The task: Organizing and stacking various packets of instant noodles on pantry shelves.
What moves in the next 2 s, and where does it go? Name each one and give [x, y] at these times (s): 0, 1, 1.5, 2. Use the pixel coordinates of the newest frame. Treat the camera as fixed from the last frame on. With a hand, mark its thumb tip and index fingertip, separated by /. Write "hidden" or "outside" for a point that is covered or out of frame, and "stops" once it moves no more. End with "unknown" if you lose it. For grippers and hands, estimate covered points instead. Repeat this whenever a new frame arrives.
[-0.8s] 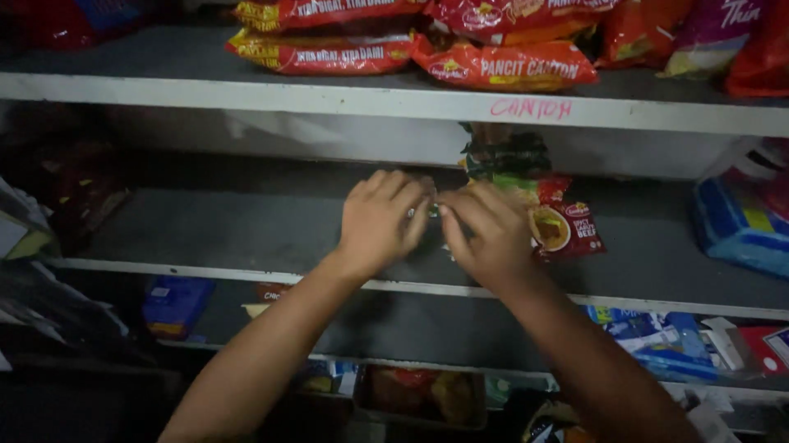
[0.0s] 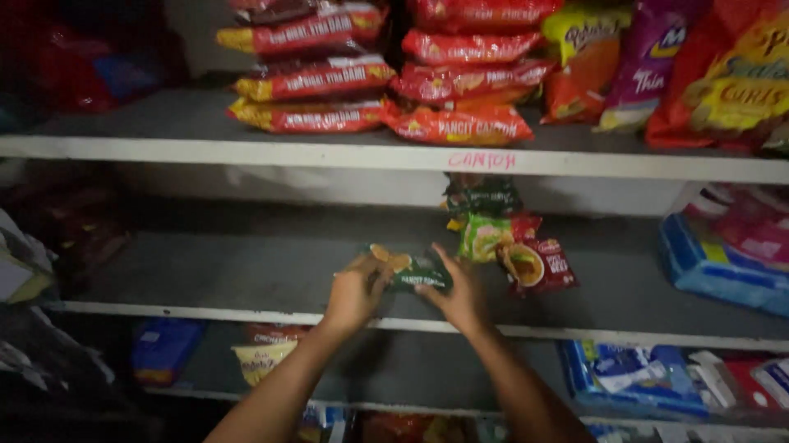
dark green pancit canton noodle packet: [407, 271] outside outside hidden
left hand: [385, 277]/[386, 273] outside outside outside
right hand: [417, 287]/[434, 244] outside outside outside

